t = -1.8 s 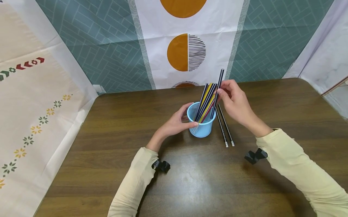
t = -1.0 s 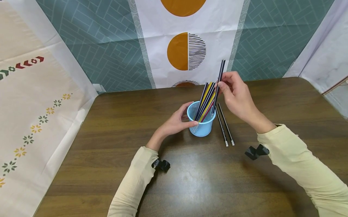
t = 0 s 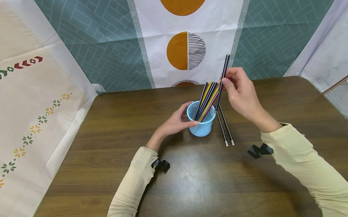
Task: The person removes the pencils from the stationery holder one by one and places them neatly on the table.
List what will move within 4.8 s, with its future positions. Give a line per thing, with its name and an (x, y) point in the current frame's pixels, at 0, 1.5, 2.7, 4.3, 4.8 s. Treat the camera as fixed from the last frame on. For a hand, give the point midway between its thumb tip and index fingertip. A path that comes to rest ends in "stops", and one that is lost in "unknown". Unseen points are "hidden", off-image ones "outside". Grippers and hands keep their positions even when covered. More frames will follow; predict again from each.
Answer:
dark blue pencil: (222, 84) (229, 99) (233, 112) (231, 121) (231, 122)
right hand: (223, 77) (228, 90) (229, 100) (226, 110) (225, 111)

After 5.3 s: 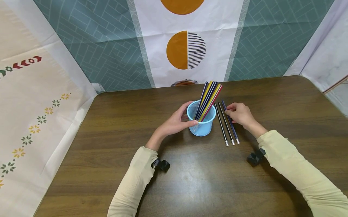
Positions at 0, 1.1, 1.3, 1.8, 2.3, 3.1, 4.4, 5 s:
red pencil: (212, 104) (212, 104) (212, 104) (212, 104) (212, 104) (212, 104) (214, 104) (217, 100)
right hand: (225, 111) (225, 110) (226, 109) (226, 103) (222, 102) (213, 103) (215, 102) (218, 98)

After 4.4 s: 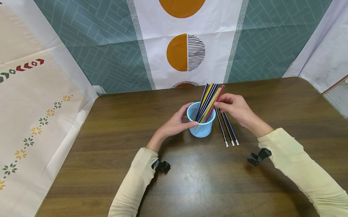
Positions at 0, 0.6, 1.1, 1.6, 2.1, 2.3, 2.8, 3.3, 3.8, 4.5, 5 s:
red pencil: (214, 105) (217, 102) (220, 98) (220, 95) (221, 91) (223, 89) (225, 85) (227, 83) (229, 91) (231, 99) (231, 103)
right hand: (214, 103) (217, 99) (220, 94) (220, 91) (221, 87) (224, 85) (225, 80) (227, 78) (228, 83) (228, 90) (228, 93)

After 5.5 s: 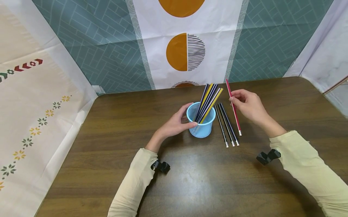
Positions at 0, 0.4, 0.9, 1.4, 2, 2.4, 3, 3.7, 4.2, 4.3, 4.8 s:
red pencil: (234, 107) (235, 112) (237, 117) (237, 121) (235, 122) (233, 123) stops
right hand: (229, 97) (230, 101) (231, 106) (231, 112) stops

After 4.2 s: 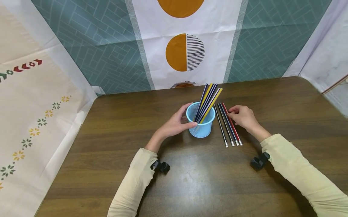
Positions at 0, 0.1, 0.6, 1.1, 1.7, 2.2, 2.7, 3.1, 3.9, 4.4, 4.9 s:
right hand: (229, 113) (228, 113) (229, 112) (229, 108) (220, 109) (214, 106) (212, 106) (212, 105) (211, 106) (213, 105) (215, 105)

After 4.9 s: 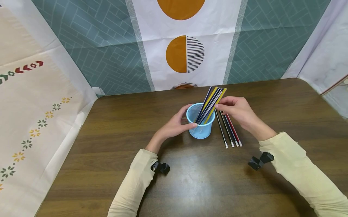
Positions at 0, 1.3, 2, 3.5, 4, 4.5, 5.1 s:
yellow pencil: (216, 106) (219, 101) (221, 96) (230, 85) (229, 92) (230, 96) (233, 103)
right hand: (215, 105) (217, 100) (219, 93) (230, 81) (229, 87) (229, 91) (231, 95)

